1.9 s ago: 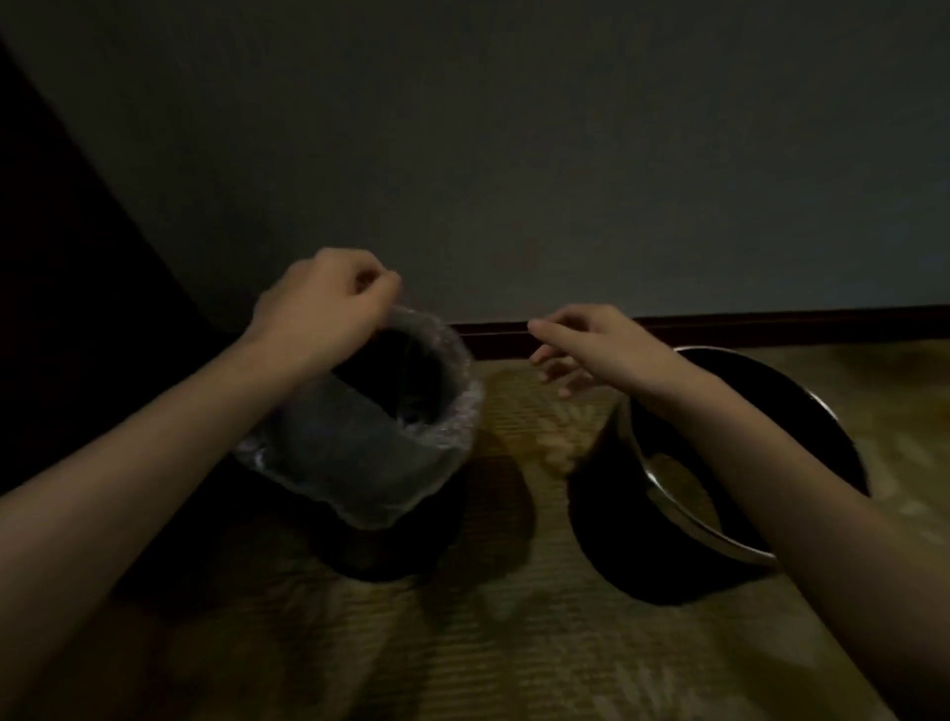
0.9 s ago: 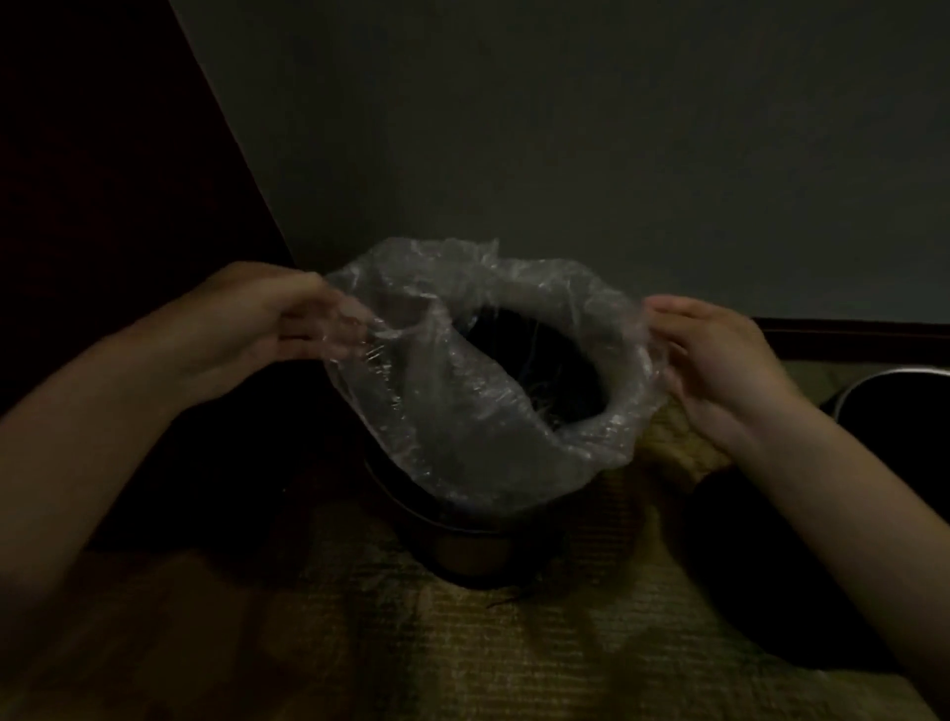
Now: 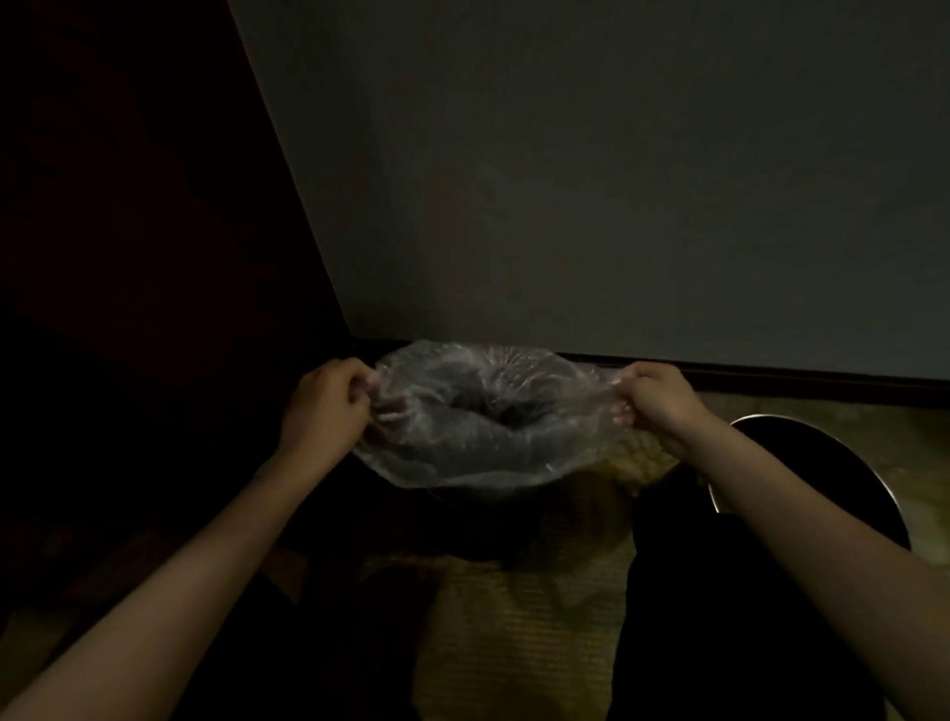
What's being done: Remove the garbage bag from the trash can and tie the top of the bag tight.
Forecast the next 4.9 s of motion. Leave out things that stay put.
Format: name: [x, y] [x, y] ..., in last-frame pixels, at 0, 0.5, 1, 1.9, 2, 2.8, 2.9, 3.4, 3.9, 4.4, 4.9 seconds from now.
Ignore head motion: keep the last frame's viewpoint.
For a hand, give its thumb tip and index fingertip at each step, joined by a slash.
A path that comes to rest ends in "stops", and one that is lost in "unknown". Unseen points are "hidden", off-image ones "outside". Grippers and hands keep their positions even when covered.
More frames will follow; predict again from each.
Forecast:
clear, nearly empty garbage bag: [490, 416] [486, 404] [449, 427] [448, 437] [450, 434] [463, 434] [470, 434] [483, 445] [510, 465] [450, 520] [446, 507]
left hand: [355, 385]/[372, 373] [532, 318]/[508, 308] [428, 349]/[440, 336] [376, 365]/[313, 354] [442, 422]/[333, 332] [472, 445]/[384, 379] [466, 441]/[351, 382] [387, 393]/[394, 393] [486, 472]/[455, 493] [398, 424]/[399, 410] [394, 404]/[413, 412]
right hand: [618, 387]/[611, 391] [504, 272]/[470, 291] [438, 476]/[440, 370] [428, 454]/[424, 459] [424, 450]/[419, 462] [428, 462]/[419, 452] [417, 480]/[413, 468] [400, 487]/[425, 396] [442, 463]/[440, 476] [393, 411]/[400, 424] [393, 441]/[384, 425]

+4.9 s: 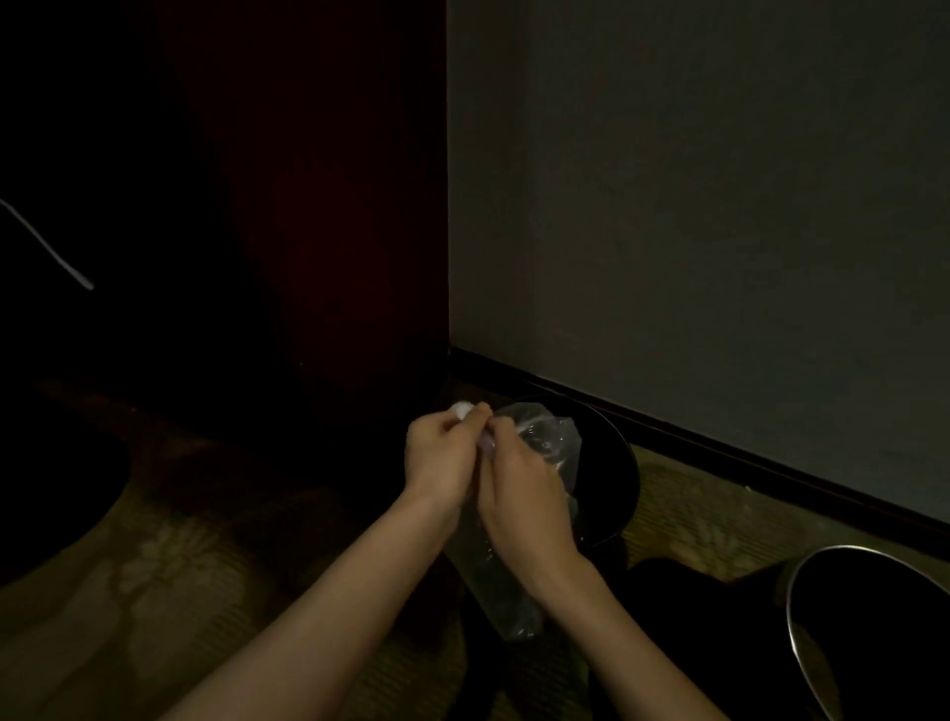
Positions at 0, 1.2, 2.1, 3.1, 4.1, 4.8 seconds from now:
clear, nearly empty garbage bag: [512, 513] [519, 547] [504, 522] [498, 528] hidden hidden
left hand: [485, 409]/[499, 422] [493, 429]/[496, 422] [497, 416]/[495, 412] [494, 387]/[497, 383] unknown
right hand: [476, 441]/[471, 424] [508, 465]/[483, 445] [504, 447]/[500, 433] [505, 406]/[498, 401] unknown

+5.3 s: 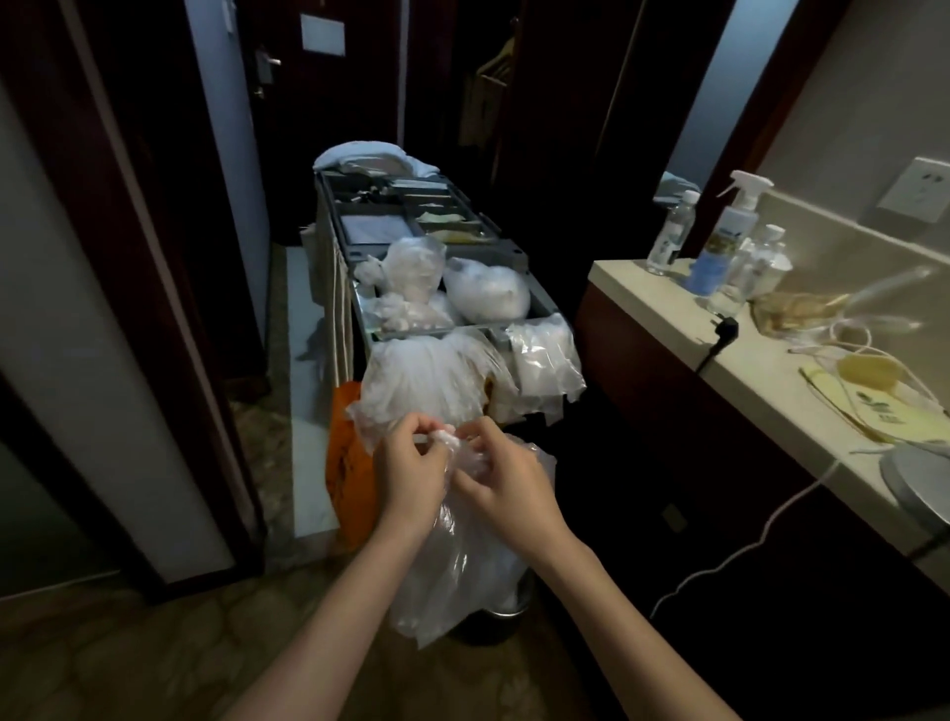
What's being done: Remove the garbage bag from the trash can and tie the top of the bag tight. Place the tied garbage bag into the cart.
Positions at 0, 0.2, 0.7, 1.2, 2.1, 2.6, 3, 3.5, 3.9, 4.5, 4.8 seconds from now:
clear, nearly empty garbage bag: [460, 550] [458, 493] [459, 397] [452, 359] [453, 320] [453, 320] [453, 320] [453, 320] [453, 320] hidden hidden
black trash can sleeve with silver rim: [490, 617] [490, 617] [490, 617] [490, 617] [490, 617] [490, 617] [490, 617] [490, 617] [490, 617] [490, 617] [496, 583]
left hand: [443, 441]/[446, 437] [447, 389]/[452, 381] [468, 300]/[474, 292] [457, 270]/[462, 262] [467, 277]/[471, 274] [617, 432]/[622, 435] [706, 570]/[711, 577] [638, 532]/[643, 537] [557, 470]/[561, 471] [480, 550]/[483, 553] [484, 544]/[479, 538]
right hand: [447, 468]/[456, 440] [456, 398]/[464, 384] [475, 302]/[476, 293] [461, 268]/[463, 262] [467, 281]/[467, 273] [608, 436]/[615, 427] [693, 579]/[701, 565] [630, 544]/[639, 529] [568, 485]/[576, 481] [518, 588]/[524, 587] [520, 604]/[524, 606]

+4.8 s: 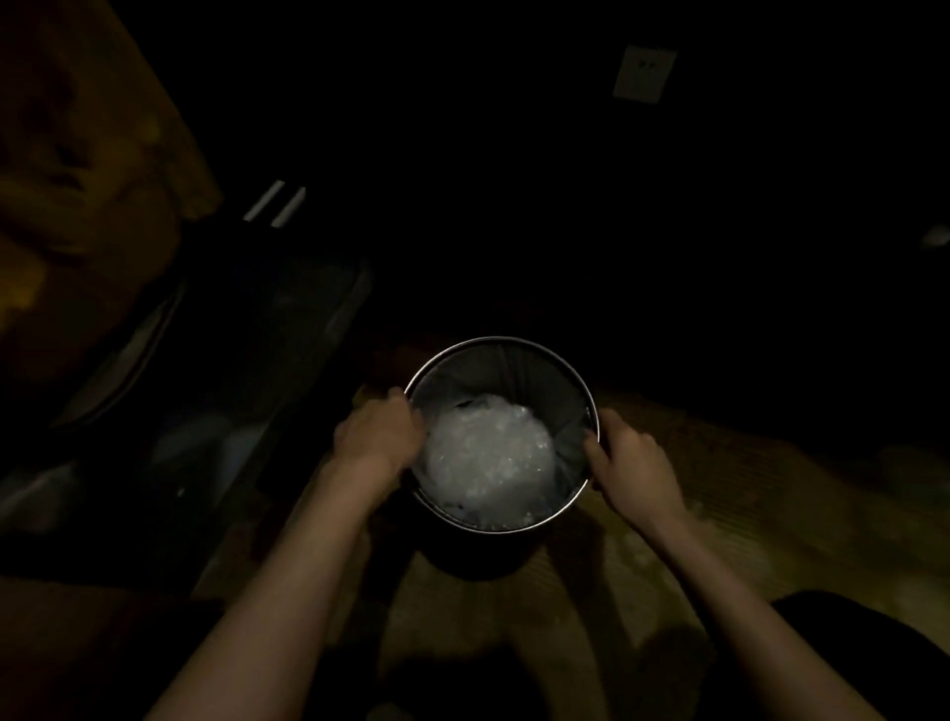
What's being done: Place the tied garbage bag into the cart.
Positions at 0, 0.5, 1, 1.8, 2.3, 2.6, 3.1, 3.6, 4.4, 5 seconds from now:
clear, nearly empty garbage bag: hidden hidden hidden [427, 318] [401, 394] stops
black trash can sleeve with silver rim: [497, 440] [496, 443] [498, 437] [629, 447] [639, 446] [691, 420] outside outside outside outside
clear garbage bag with white waste: [491, 449] [491, 449] [491, 449] [491, 449] [491, 449] [491, 449] [491, 449] [491, 449] [491, 449] [617, 452]
left hand: [417, 408]/[397, 406] [415, 394]/[401, 393] [410, 394]/[403, 383] [543, 372]/[526, 374] [550, 366]/[533, 367] [581, 305]/[560, 310] outside/[918, 281] outside [941, 508]/[906, 496] [558, 382]/[567, 411]
right hand: [584, 435]/[587, 430] [589, 430]/[591, 421] [593, 424]/[595, 417] [738, 465]/[745, 457] [753, 457]/[758, 457] [850, 426]/[838, 423] outside outside outside [719, 464]/[712, 482]

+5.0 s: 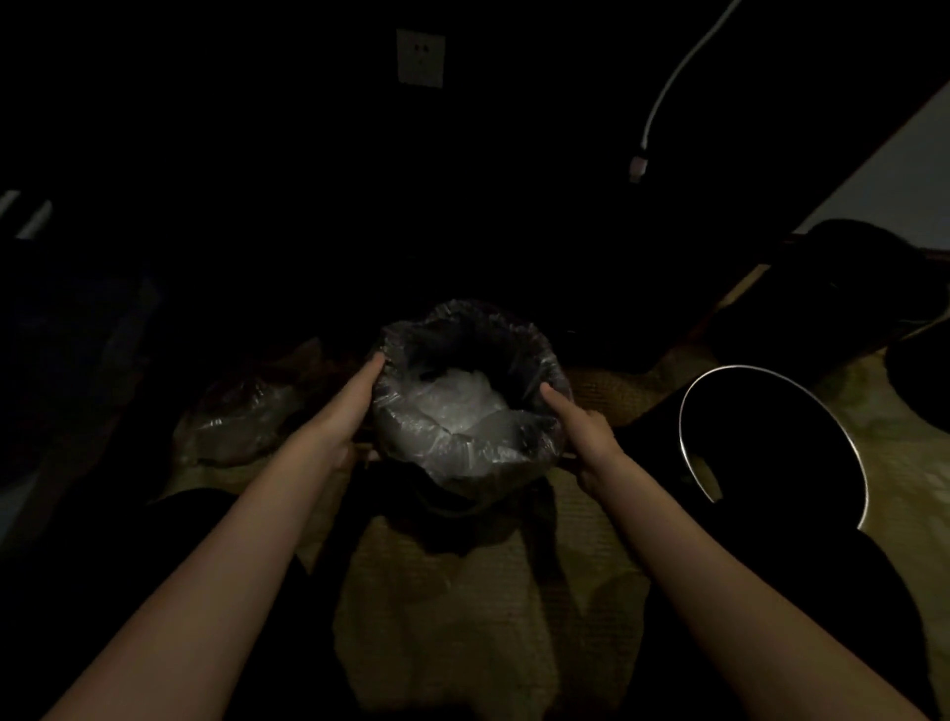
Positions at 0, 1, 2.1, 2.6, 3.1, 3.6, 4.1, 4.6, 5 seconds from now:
clear garbage bag with white waste: [466, 409] [479, 375] [431, 397] [472, 356] [489, 354] [502, 356] [475, 357] [456, 340] [496, 371]
left hand: [384, 350]/[402, 378] [467, 205]/[476, 240] [454, 177]/[523, 181] [477, 352]/[379, 195] [418, 213]/[460, 245] [476, 170]/[519, 163] [426, 160]/[454, 148] [497, 150]/[487, 128] [506, 355]/[475, 305]
right hand: [537, 388]/[538, 407] [553, 241]/[553, 214] [396, 331]/[391, 300] [477, 263]/[469, 248] [492, 252]/[507, 225] [496, 235]/[502, 214] [501, 255]/[560, 159] [480, 251]/[460, 248] [494, 279]/[494, 282]

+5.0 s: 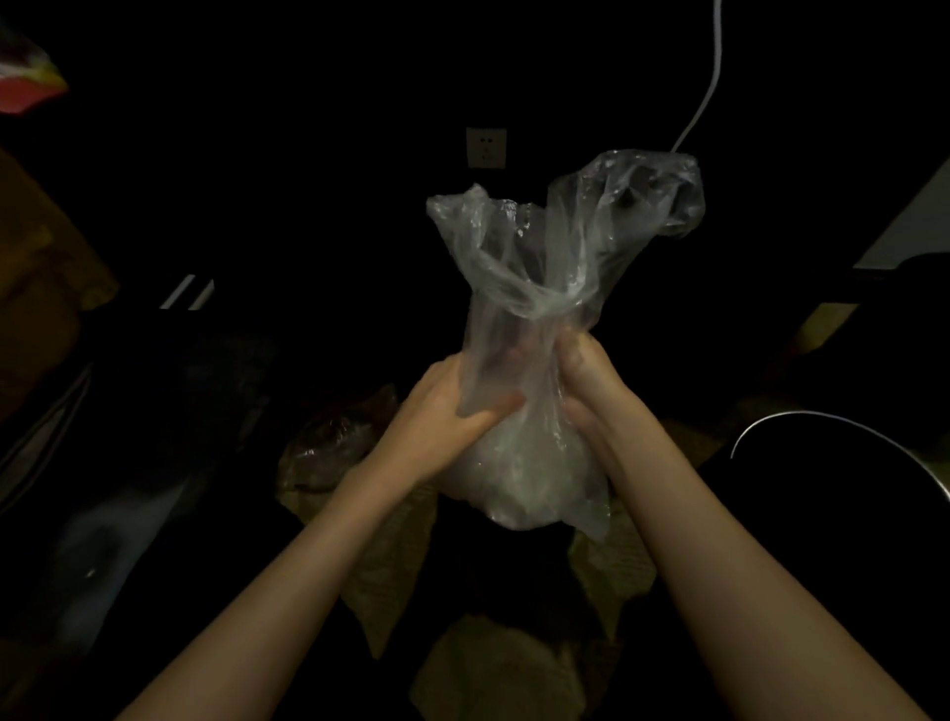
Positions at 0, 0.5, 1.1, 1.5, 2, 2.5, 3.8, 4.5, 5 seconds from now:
clear garbage bag with white waste: [527, 409] [531, 429] [526, 451] [503, 435] [491, 420] [499, 409] [483, 434] [522, 440] [519, 435]
left hand: [530, 394]/[509, 352] [527, 336]/[531, 360] [531, 408]/[533, 383] [485, 358]/[499, 368] [494, 345]/[509, 351] [500, 322]/[517, 332] [499, 338]/[516, 338] [512, 348]/[507, 366] [500, 357]/[528, 341]
right hand: [527, 330]/[522, 332] [514, 345]/[500, 341] [526, 354]/[506, 350] [499, 433]/[498, 371] [516, 396]/[513, 371] [497, 414]/[521, 402] [500, 356]/[517, 329] [583, 345]/[584, 346] [551, 349]/[532, 359]

